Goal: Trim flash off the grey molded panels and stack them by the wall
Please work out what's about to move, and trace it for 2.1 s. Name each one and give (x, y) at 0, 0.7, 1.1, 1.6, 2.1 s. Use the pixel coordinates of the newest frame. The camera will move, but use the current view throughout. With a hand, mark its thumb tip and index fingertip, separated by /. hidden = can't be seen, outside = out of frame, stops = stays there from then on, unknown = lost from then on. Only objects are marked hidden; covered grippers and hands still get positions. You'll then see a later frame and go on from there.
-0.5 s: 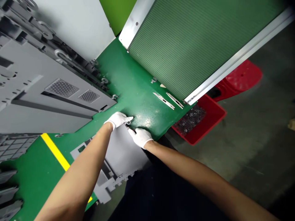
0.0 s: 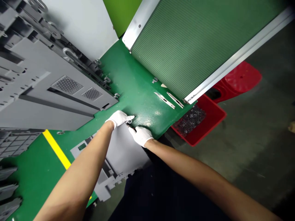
right hand: (130, 128)/(136, 133) (128, 129)/(133, 134) (125, 128)/(134, 132) stops

